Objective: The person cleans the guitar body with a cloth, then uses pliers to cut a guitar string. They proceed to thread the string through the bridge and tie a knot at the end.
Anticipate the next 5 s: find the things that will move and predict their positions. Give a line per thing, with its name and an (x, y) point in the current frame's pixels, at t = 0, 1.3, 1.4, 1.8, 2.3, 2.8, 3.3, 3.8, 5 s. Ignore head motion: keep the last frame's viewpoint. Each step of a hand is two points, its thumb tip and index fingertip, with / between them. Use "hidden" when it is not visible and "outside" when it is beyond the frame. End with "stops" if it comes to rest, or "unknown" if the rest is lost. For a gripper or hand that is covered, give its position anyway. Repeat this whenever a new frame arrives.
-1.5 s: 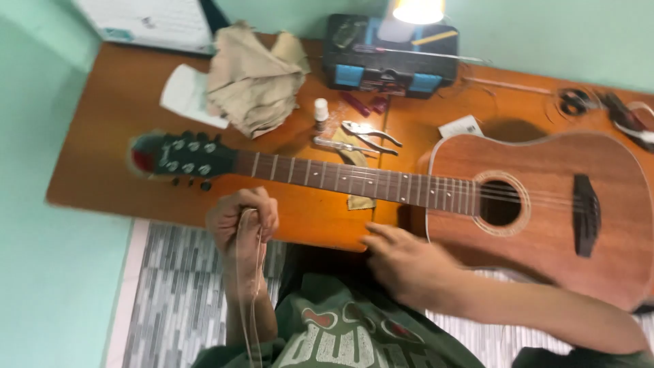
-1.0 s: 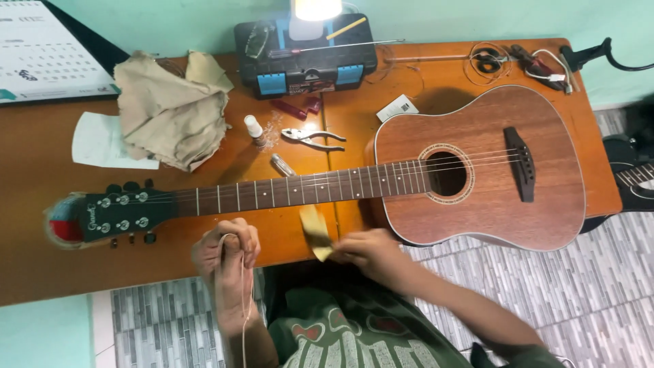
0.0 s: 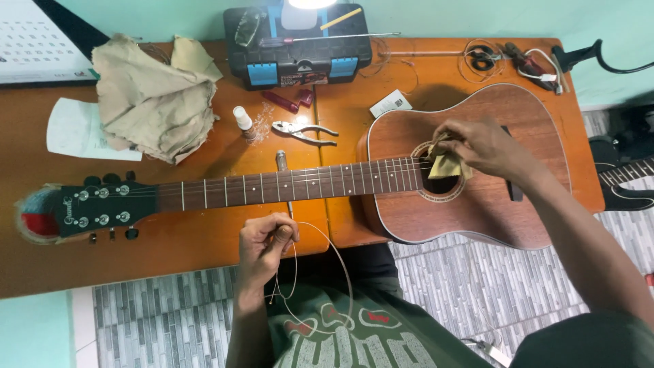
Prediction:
small yellow cloth: (447, 166) (441, 144) (436, 145) (433, 167) (414, 160) (415, 163) (403, 143) (401, 177) (401, 177)
loose guitar string: (312, 268) (330, 270) (330, 272) (330, 273) (335, 268) (394, 211) (371, 182) (359, 233) (328, 115)
left hand: (289, 224)/(297, 243) (302, 228)/(309, 248) (305, 228)/(312, 249) (306, 228)/(313, 250) (310, 228)/(316, 247) (409, 220)/(421, 224) (420, 187)/(421, 193) (380, 186)/(404, 175) (296, 145)/(303, 147)
right hand: (443, 150)/(437, 142) (452, 136)/(450, 122) (434, 138)/(432, 122) (415, 149)/(427, 145) (400, 150)/(402, 142) (404, 155)/(410, 151) (401, 146)/(406, 145) (397, 138)/(386, 104) (391, 53)/(394, 54)

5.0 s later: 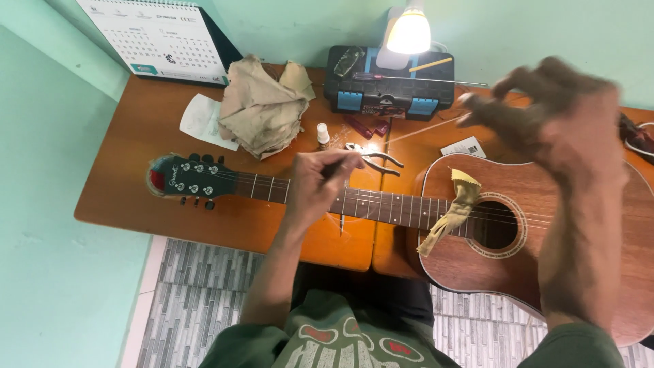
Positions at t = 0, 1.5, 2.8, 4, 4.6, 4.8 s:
loose guitar string: (393, 141) (388, 180) (386, 164) (374, 188) (357, 169) (331, 221)
left hand: (360, 161)/(365, 165) (384, 168)/(393, 165) (349, 154)/(355, 163) (359, 166)/(367, 165) (331, 155)/(346, 157) (329, 171)/(329, 188)
right hand: (464, 99)/(466, 100) (398, 190)/(383, 137) (436, 127)/(419, 100) (385, 175)/(370, 159) (386, 201)/(372, 179) (445, 241)/(383, 180)

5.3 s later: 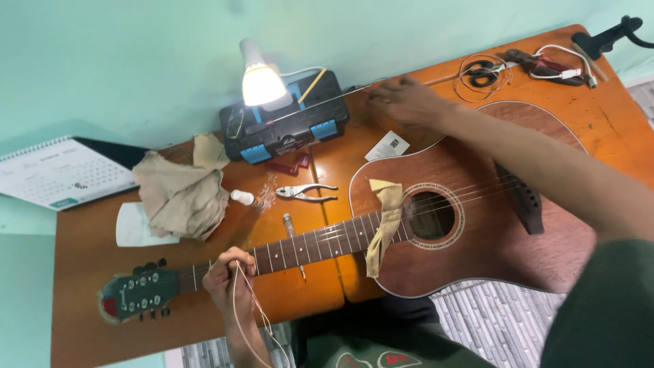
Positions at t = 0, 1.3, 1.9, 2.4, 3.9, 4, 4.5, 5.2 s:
loose guitar string: (252, 307) (256, 311) (266, 312) (264, 306) (282, 266) (282, 260) (283, 273) (260, 306)
left hand: (236, 264)/(250, 264) (231, 261)/(249, 264) (237, 266)/(252, 262) (236, 262)/(249, 261) (246, 266)/(261, 267) (248, 271)/(261, 265) (263, 274)/(279, 269) (231, 296)/(251, 299)
right hand: (397, 111)/(367, 103) (366, 100)/(360, 102) (325, 96)/(321, 82) (301, 96)/(301, 98) (314, 215)/(300, 220) (335, 190)/(313, 206) (313, 235)/(268, 250) (270, 314)/(225, 256)

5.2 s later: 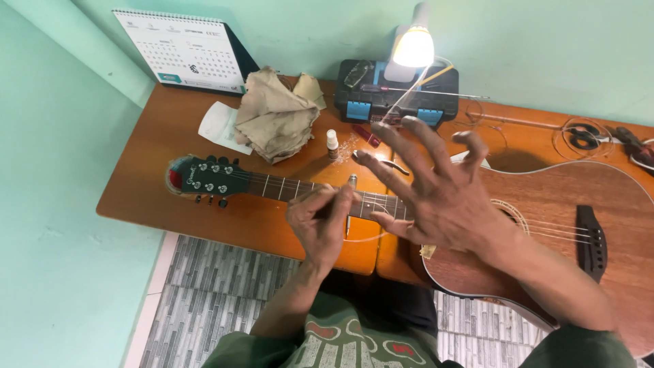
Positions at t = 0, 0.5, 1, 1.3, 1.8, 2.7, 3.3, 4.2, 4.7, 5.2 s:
loose guitar string: (366, 210) (375, 219) (396, 224) (389, 224) (376, 216) (381, 177) (377, 162) (380, 162) (391, 154) (400, 151)
left hand: (347, 190)/(355, 203) (353, 214)/(362, 224) (386, 205)/(388, 201) (367, 195)/(378, 207) (340, 181)/(351, 200) (369, 155)/(379, 155) (354, 144)/(366, 131) (379, 169)/(391, 156) (386, 160)/(368, 177) (392, 168)/(372, 177)
right hand: (368, 221)/(363, 153) (396, 209)/(382, 199) (438, 164)/(373, 192) (377, 209)/(363, 155) (376, 191)/(371, 203) (418, 153)/(411, 148) (425, 158)/(397, 167) (383, 163)/(370, 149) (407, 167)/(394, 171) (417, 134)/(418, 140)

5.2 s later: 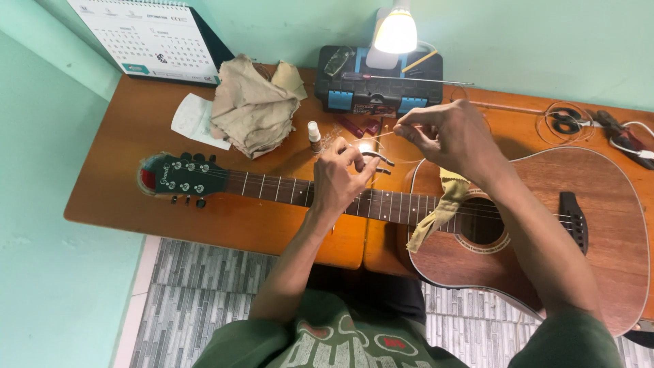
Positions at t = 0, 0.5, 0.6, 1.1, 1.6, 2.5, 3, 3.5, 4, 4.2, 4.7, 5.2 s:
loose guitar string: (383, 145) (376, 139) (373, 138) (367, 148) (376, 146) (367, 151) (356, 137) (358, 137) (362, 132) (360, 132) (407, 140) (374, 169)
left hand: (375, 163)/(355, 173) (389, 173)/(374, 171) (380, 176)/(367, 172) (377, 169)/(367, 157) (384, 170)/(369, 168) (377, 161)/(361, 141) (364, 156)/(358, 142) (367, 157)/(364, 138) (371, 171)/(374, 163) (366, 167)/(372, 160) (357, 163)/(367, 159) (350, 158)/(363, 135)
right hand: (400, 128)/(401, 134) (402, 117)/(398, 118) (397, 126)/(391, 125) (380, 149)/(370, 146) (411, 109)/(394, 122) (375, 150)/(365, 129) (371, 149)/(366, 129) (381, 160)/(355, 129) (371, 128)/(373, 104) (373, 142)/(366, 141) (449, 84)/(374, 124) (421, 95)/(400, 151)

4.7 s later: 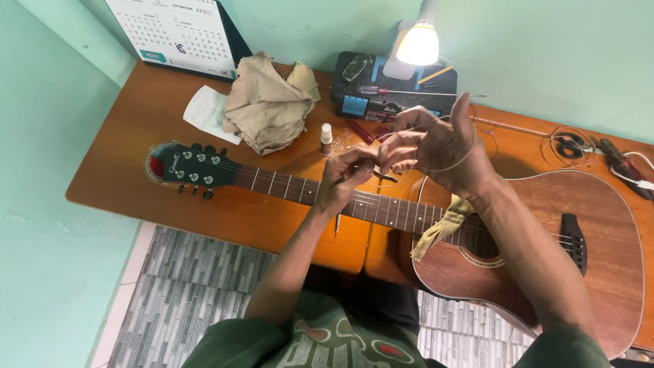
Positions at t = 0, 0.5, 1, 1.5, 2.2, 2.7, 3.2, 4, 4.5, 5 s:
loose guitar string: (424, 148) (389, 175) (395, 193) (396, 176) (401, 167) (400, 174) (397, 185) (393, 181) (399, 186) (391, 189)
left hand: (370, 167)/(380, 164) (366, 161)/(379, 140) (389, 160)/(395, 138) (381, 163)/(393, 160) (387, 165)/(388, 149) (385, 166)/(392, 164) (397, 186)/(397, 179) (387, 175)/(384, 147) (394, 176)/(395, 161) (390, 166)/(388, 167)
right hand: (475, 97)/(394, 130) (442, 106)/(417, 159) (411, 164)/(390, 158) (406, 146)/(392, 149) (417, 147)/(410, 152) (411, 152)/(410, 145) (402, 178)/(401, 183) (398, 168)/(396, 171) (403, 167)/(407, 166) (396, 175)/(403, 162)

